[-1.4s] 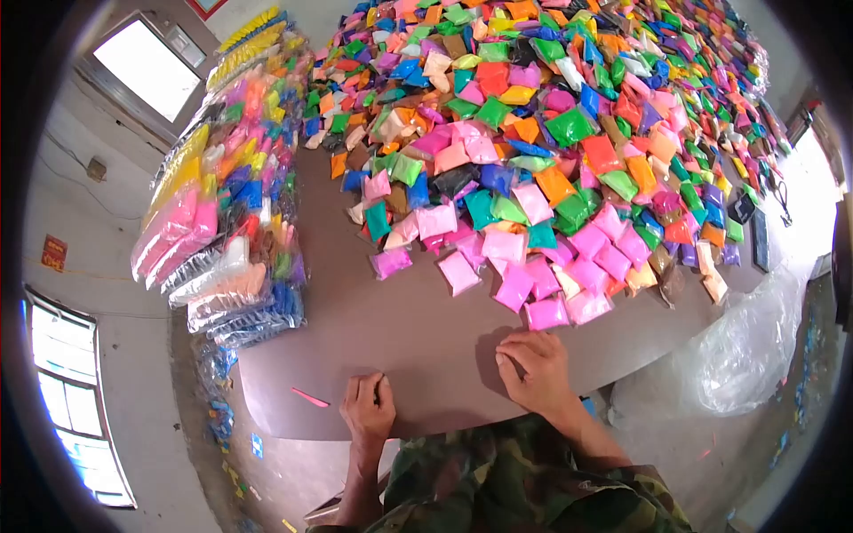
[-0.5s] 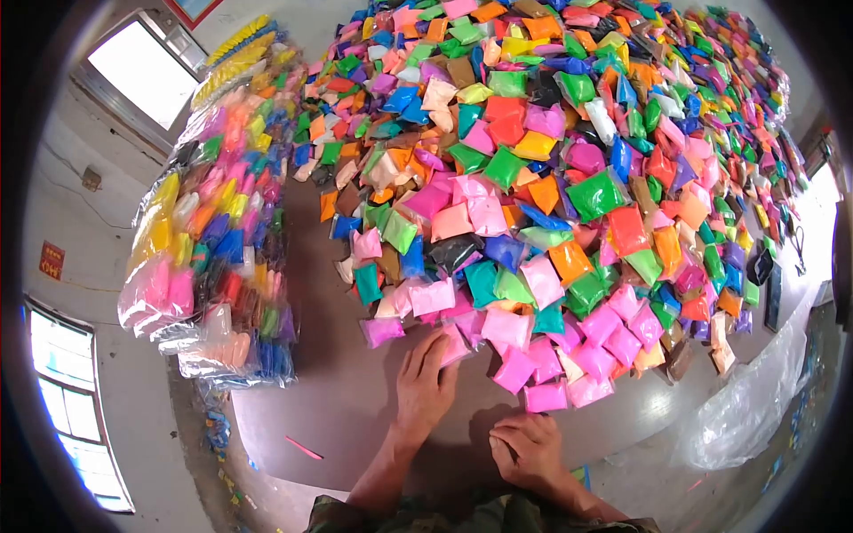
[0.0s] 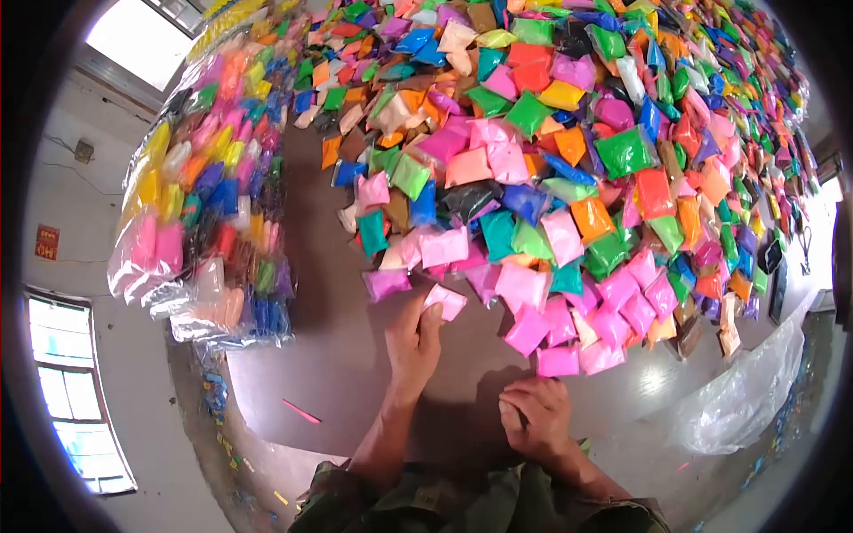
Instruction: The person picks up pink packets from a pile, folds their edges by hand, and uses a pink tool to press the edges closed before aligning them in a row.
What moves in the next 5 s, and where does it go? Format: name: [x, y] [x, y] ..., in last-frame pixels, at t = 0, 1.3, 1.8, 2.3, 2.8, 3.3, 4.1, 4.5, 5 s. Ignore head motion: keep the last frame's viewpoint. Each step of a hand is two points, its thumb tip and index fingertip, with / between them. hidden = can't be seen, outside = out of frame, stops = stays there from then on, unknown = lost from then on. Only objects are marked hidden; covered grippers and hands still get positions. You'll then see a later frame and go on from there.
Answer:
light pink packet: [444, 302] [477, 387] [485, 359] [504, 295] [520, 296] stops
light pink packet: [521, 285] [521, 285] [521, 285] [525, 287] [534, 403] [717, 303] [735, 225] stops
left hand: [436, 304]/[432, 290] [464, 397]/[464, 391] [476, 369]/[474, 360] [519, 304]/[506, 293] [530, 409]/[524, 378] [467, 392]/[459, 375] [477, 396]/[471, 381] [481, 395]/[474, 381] [524, 357]/[523, 338]
right hand: [506, 403]/[506, 398] [479, 414]/[486, 389] [505, 417]/[516, 393] [509, 415]/[517, 400] [541, 413]/[541, 382] [735, 317]/[731, 307] [736, 241]/[747, 235] [630, 362]/[639, 352] [556, 407]/[561, 401]

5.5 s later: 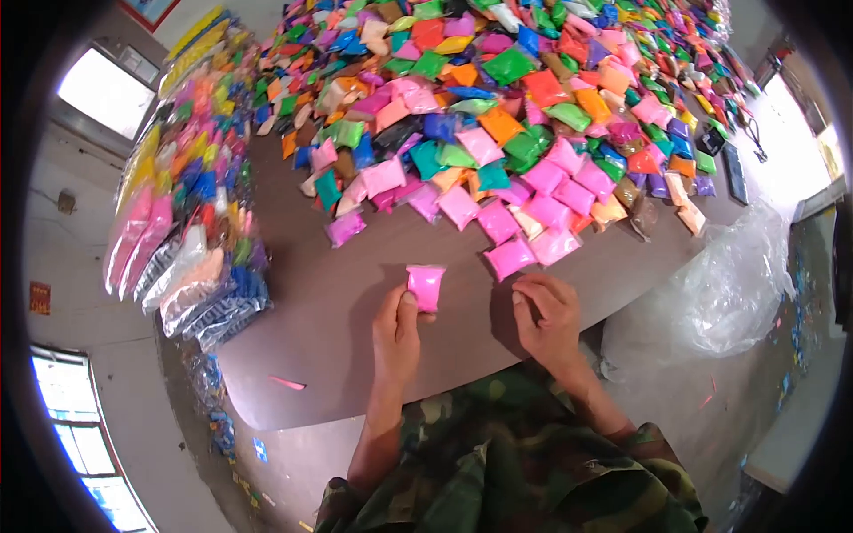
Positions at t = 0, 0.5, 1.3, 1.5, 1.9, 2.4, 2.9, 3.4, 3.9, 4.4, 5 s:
bright pink packet: [425, 288] [446, 332] [451, 334] [451, 335] [445, 339] [446, 331] [451, 320] [443, 317] [443, 321] [441, 329] [440, 321]
left hand: [410, 297]/[418, 285] [425, 339]/[428, 326] [445, 350]/[437, 339] [447, 349]/[440, 337] [439, 350]/[432, 353] [441, 346]/[437, 339] [441, 333]/[439, 329] [430, 325]/[430, 328] [431, 322]/[435, 320] [436, 333]/[434, 327] [432, 334]/[430, 322]
right hand: [519, 296]/[520, 288] [445, 339]/[443, 324] [445, 332]/[442, 325] [444, 333]/[442, 328] [437, 340]/[438, 327] [442, 327]/[445, 324] [446, 322]/[445, 317] [441, 315]/[440, 312] [441, 320]/[438, 317] [445, 320]/[442, 319] [441, 322]/[442, 308]

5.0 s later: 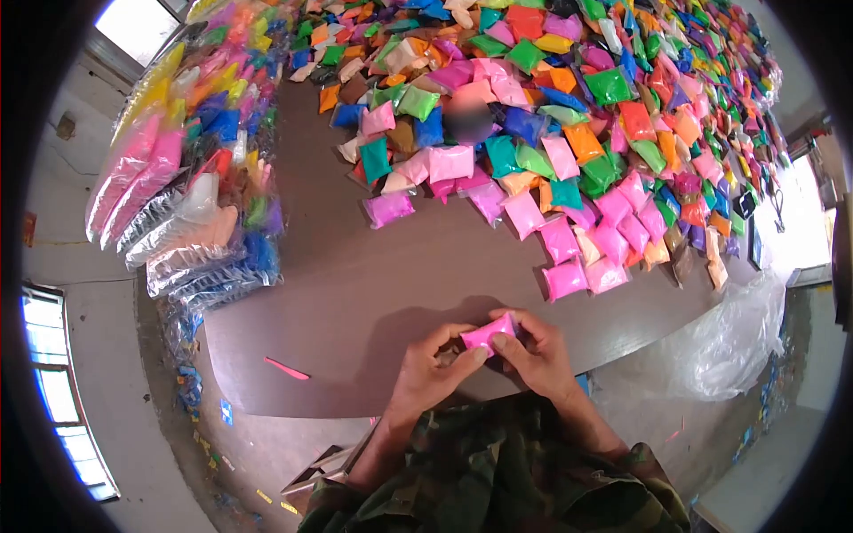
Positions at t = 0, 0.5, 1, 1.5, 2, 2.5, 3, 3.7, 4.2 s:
bright pink packet: [488, 334] [492, 334] [488, 337] [481, 335] [483, 342] [487, 344] [478, 337] [473, 336] [499, 315]
left hand: [481, 348]/[475, 334] [481, 342]/[479, 336] [472, 333]/[472, 331] [479, 347]/[473, 339] [477, 353]/[473, 345] [478, 357]/[477, 347] [467, 342]/[467, 339] [464, 336]/[460, 341] [495, 306]/[490, 314]
right hand: [493, 338]/[491, 321] [496, 337]/[494, 315] [495, 341]/[492, 323] [491, 341]/[488, 327] [487, 346]/[483, 332] [485, 348]/[483, 329] [483, 345]/[485, 341] [490, 348]/[493, 342] [584, 363]/[586, 352]

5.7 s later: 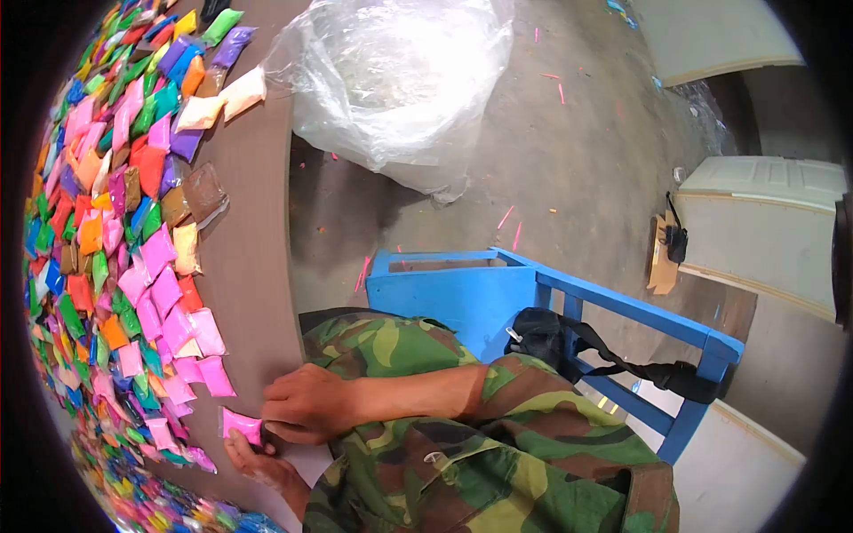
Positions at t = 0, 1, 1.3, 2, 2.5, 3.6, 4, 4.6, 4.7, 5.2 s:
bright pink packet: [241, 426] [241, 424] [242, 425] [264, 461] [290, 479] [275, 477] stops
left hand: [227, 430]/[244, 438] [233, 432]/[246, 436] [227, 432]/[246, 439] [265, 467]/[267, 461] [292, 478]/[286, 471] [277, 481]/[272, 473] stops
right hand: [276, 424]/[282, 418] [292, 464]/[293, 455] [293, 460]/[292, 452] [276, 467]/[268, 457] [296, 479]/[292, 474] [280, 481]/[287, 476] [279, 481]/[286, 476] [274, 482]/[276, 475] stops

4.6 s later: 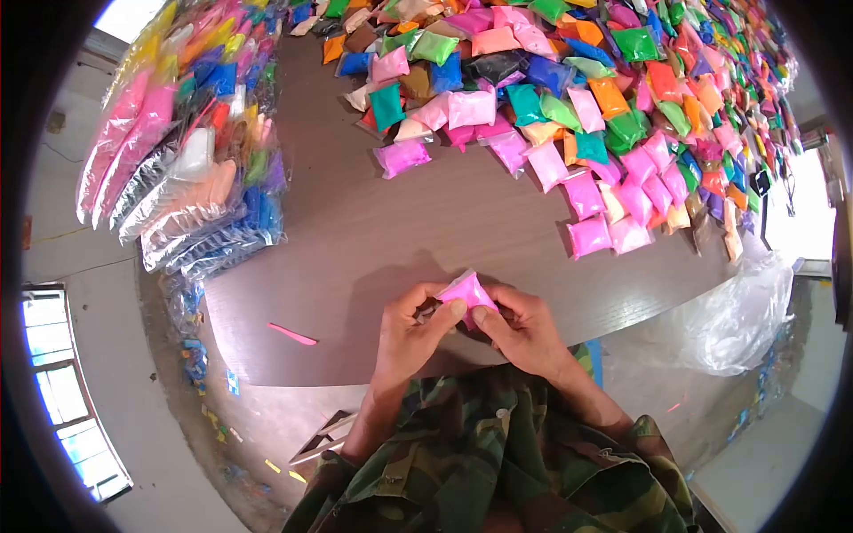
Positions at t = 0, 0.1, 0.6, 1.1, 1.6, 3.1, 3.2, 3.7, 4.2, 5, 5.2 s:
bright pink packet: [467, 296] [466, 299] [473, 298] [485, 270] [457, 264] [449, 257] [447, 253] [445, 270] [437, 283] stops
thin pink plastic tool: [292, 334] [292, 334] [292, 334] [292, 334] [292, 334] [292, 334] [292, 334] [292, 334] [295, 333] [329, 326] [361, 303]
left hand: [459, 299]/[459, 298] [460, 297]/[459, 296] [468, 309]/[467, 295] [436, 288]/[426, 268] [431, 253]/[428, 238] [435, 250]/[428, 234] [454, 279]/[445, 257] [451, 315]/[455, 289] [274, 339]/[273, 324] [319, 341]/[317, 340] [349, 326]/[348, 308]
right hand: [478, 310]/[470, 304] [476, 313]/[468, 302] [481, 309]/[477, 300] [482, 281]/[498, 257] [463, 317]/[467, 292] [484, 308]/[485, 299] [483, 304]/[483, 295] [470, 310]/[468, 290] [446, 321]/[435, 288] [440, 319]/[430, 279] [440, 315]/[430, 278]

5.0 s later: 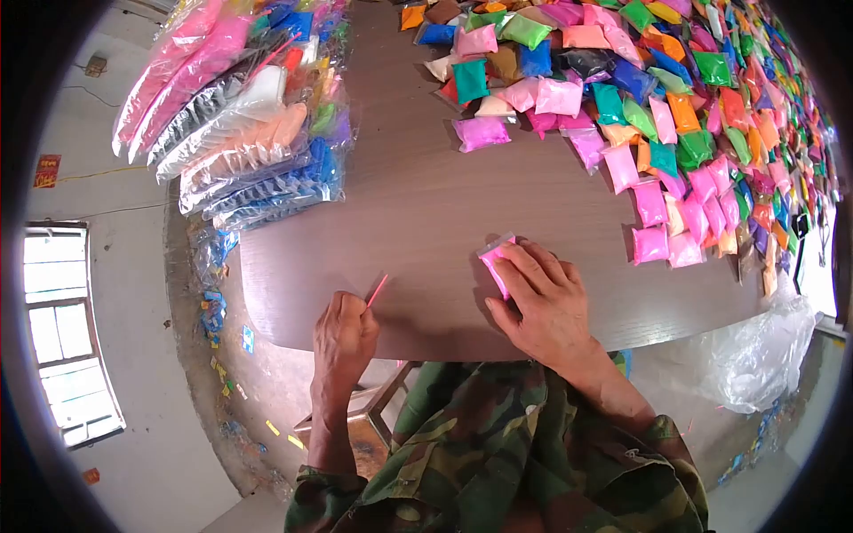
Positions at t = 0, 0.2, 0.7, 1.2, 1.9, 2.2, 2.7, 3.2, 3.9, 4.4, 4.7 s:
bright pink packet: [503, 266] [501, 264] [499, 258] [504, 261] [505, 264] [506, 262] [506, 267] [501, 268] [497, 256] [499, 255] [508, 241]
thin pink plastic tool: [375, 294] [414, 275] [477, 250] [493, 224] [463, 241] [504, 240] [466, 228] [441, 237] [419, 231] stops
left hand: [363, 309]/[362, 307] [399, 298]/[402, 279] [456, 264]/[459, 255] [478, 234]/[478, 232] [448, 250]/[449, 245] [484, 243]/[486, 239] [452, 240]/[453, 234] [429, 251]/[428, 247] [412, 248]/[409, 244] stops

